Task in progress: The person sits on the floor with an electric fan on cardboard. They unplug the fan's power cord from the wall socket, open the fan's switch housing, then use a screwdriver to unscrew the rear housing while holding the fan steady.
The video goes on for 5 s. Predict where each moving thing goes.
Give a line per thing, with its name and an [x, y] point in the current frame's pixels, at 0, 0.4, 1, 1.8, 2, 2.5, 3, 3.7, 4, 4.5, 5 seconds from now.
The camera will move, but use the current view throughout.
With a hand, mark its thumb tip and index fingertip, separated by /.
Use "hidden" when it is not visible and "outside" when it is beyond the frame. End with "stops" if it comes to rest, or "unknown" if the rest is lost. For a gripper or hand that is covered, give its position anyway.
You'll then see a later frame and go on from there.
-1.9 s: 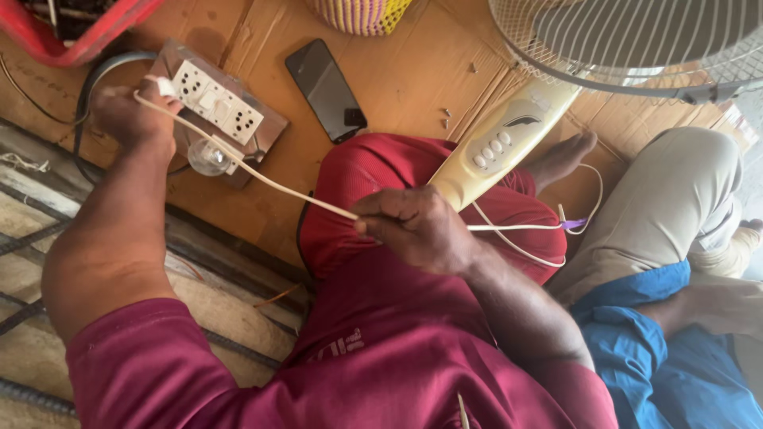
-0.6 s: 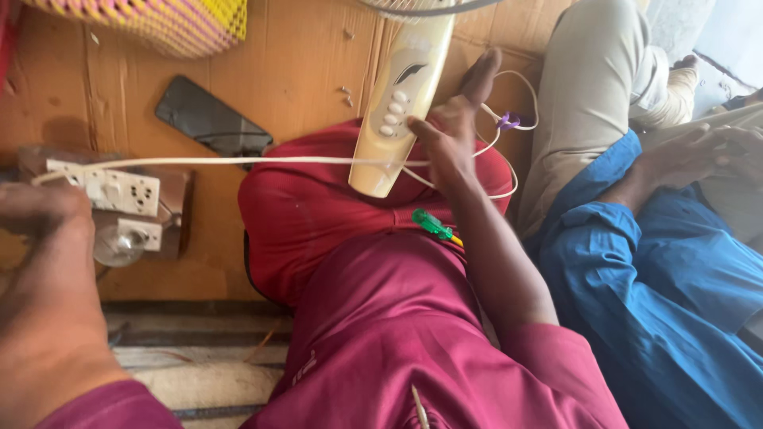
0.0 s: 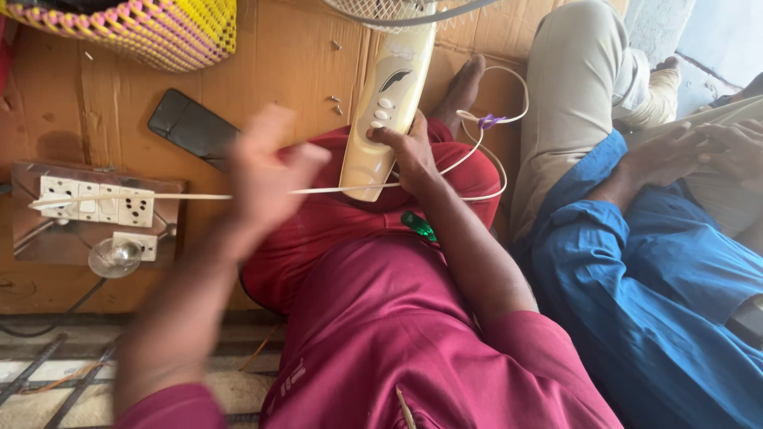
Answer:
cream electric fan with wire cage: [397, 74] [397, 63] [396, 56] [404, 50] [406, 47] [411, 49] stops
left hand: [309, 150]/[281, 136] [383, 177]/[343, 131] [384, 174]/[344, 126] [387, 177]/[350, 123] [389, 177]/[352, 124] [394, 179]/[354, 125] [396, 176]/[356, 127] [399, 176]/[357, 127] stops
right hand: [367, 123]/[389, 98] [362, 120]/[384, 96] [393, 72]/[374, 81] [381, 84]/[389, 68] [371, 91]/[380, 68] [397, 66]/[388, 64] [393, 79]/[416, 74] [384, 89]/[413, 64] [379, 84]/[394, 62] [394, 57]/[394, 60] [387, 71]/[413, 60]

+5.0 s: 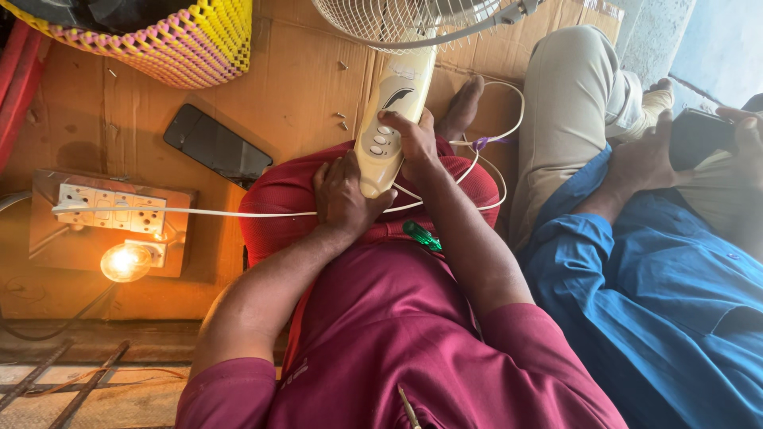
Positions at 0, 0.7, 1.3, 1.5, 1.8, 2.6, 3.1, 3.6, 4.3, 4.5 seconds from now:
left hand: [392, 196]/[351, 150] [390, 194]/[351, 148] [393, 193]/[352, 147] [392, 192]/[351, 146] [392, 194]/[351, 148] [394, 194]/[353, 146] [394, 194]/[351, 147] [396, 195]/[359, 150] [27, 197]/[17, 181] [80, 208]/[66, 214]
right hand: [376, 103]/[400, 91] [374, 115]/[397, 91] [382, 103]/[405, 91] [370, 127]/[398, 91] [369, 127]/[397, 89] [364, 133]/[396, 87] [381, 104]/[399, 92] [391, 93]/[381, 89] [399, 96]/[374, 94] [380, 93]/[382, 92]

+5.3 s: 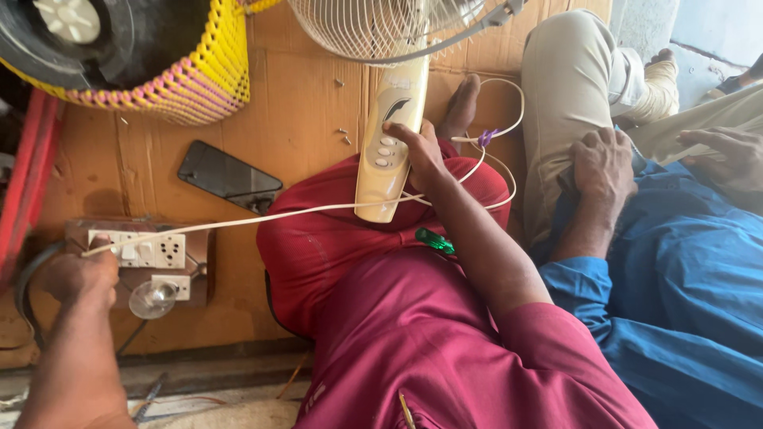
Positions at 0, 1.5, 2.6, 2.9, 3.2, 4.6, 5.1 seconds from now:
cream electric fan with wire cage: [398, 93] [412, 97] [427, 103] [429, 100] [430, 97] [427, 100] [414, 113]
white power cord with plug: [274, 216] [428, 251] stops
left hand: [113, 222]/[95, 253] [422, 197]/[379, 140] [450, 169]/[390, 99] [476, 149]/[430, 82] [459, 140]/[448, 77] [449, 149]/[435, 85] [431, 111]/[405, 96]
right hand: [385, 116]/[392, 111] [451, 121]/[433, 118] [438, 82]/[405, 82] [446, 65]/[412, 66] [449, 50]/[403, 59] [446, 59]/[409, 57] [444, 69]/[406, 73]

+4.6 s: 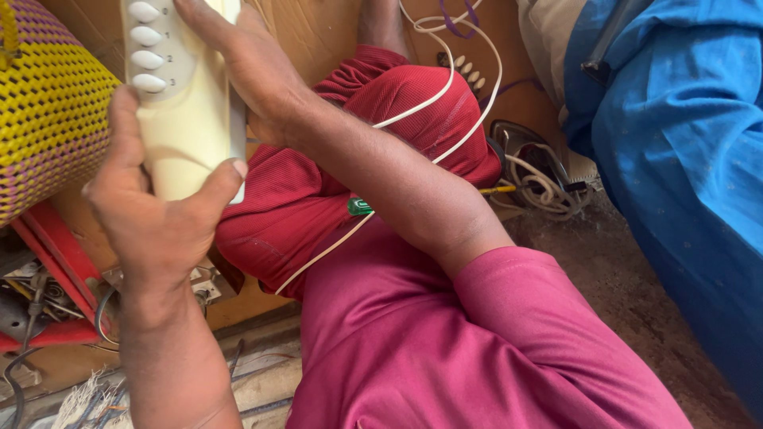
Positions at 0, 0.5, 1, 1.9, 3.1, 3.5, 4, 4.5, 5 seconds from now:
cream electric fan with wire cage: [185, 89] [200, 102] [215, 70] outside outside outside outside outside outside
left hand: [232, 159]/[153, 80] [151, 140]/[163, 95] [187, 116]/[194, 64] [228, 142]/[215, 101] [287, 119]/[201, 84] [283, 118]/[211, 92] [285, 117]/[208, 91] [296, 153]/[218, 115] [277, 149]/[214, 116]
right hand: outside/[154, 13] [206, 0]/[189, 23] outside outside outside outside outside outside outside

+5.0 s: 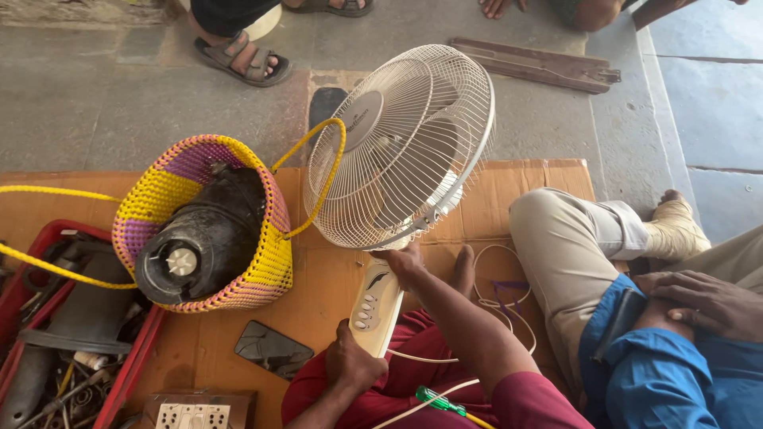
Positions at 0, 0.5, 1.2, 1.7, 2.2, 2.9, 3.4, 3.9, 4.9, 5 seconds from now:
cream electric fan with wire cage: [397, 197] [394, 202] [394, 198] [396, 196] [409, 181] [405, 171] [409, 141] [400, 188] [379, 191] [381, 192]
left hand: [375, 358]/[344, 320] [390, 366]/[348, 332] [378, 368]/[343, 329] [378, 366]/[342, 327] [396, 352]/[359, 319] [394, 323]/[360, 300] [394, 295]/[394, 277] [360, 382]/[397, 356] [334, 363]/[385, 343] [335, 361]/[385, 344]
right hand: [371, 250]/[397, 237] [370, 250]/[390, 239] [369, 245]/[375, 234] [375, 242]/[377, 235] [432, 200]/[395, 198] [432, 177]/[401, 179] [431, 163]/[411, 185] [406, 166]/[417, 184] [381, 215]/[368, 226] [381, 224]/[366, 234]

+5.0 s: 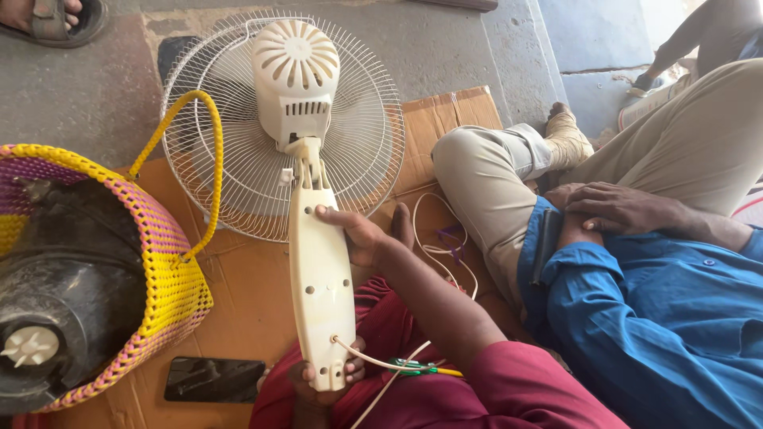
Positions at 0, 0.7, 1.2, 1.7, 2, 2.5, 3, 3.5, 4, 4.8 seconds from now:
cream electric fan with wire cage: [304, 167] [305, 174] [307, 175] [307, 175] [308, 177] [308, 178] [326, 219] [328, 226] [325, 256] [329, 276]
white power cord with plug: [393, 378] [393, 378] [393, 378] [393, 378] [393, 378] [393, 378] [393, 378] [393, 378] [442, 348] [415, 372]
green-handled screwdriver with yellow shaft: [426, 368] [426, 368] [426, 368] [426, 368] [426, 368] [426, 368] [426, 368] [426, 368] [426, 368] [427, 390]
left hand: [308, 371]/[353, 329] [313, 351]/[312, 339] [321, 333]/[318, 329] [319, 334]/[314, 332] [330, 332]/[320, 332] [332, 327]/[323, 330] [348, 318]/[330, 312] [349, 317]/[337, 314] [348, 320]/[331, 310] [350, 325]/[339, 320]
right hand: [316, 207]/[299, 220] [309, 215]/[301, 230] [312, 218]/[304, 231] [314, 219]/[305, 234] [315, 221]/[308, 233] [315, 222]/[308, 232] [324, 223]/[314, 231] [325, 221]/[314, 227] [474, 280]/[465, 285] [435, 401]/[421, 381]

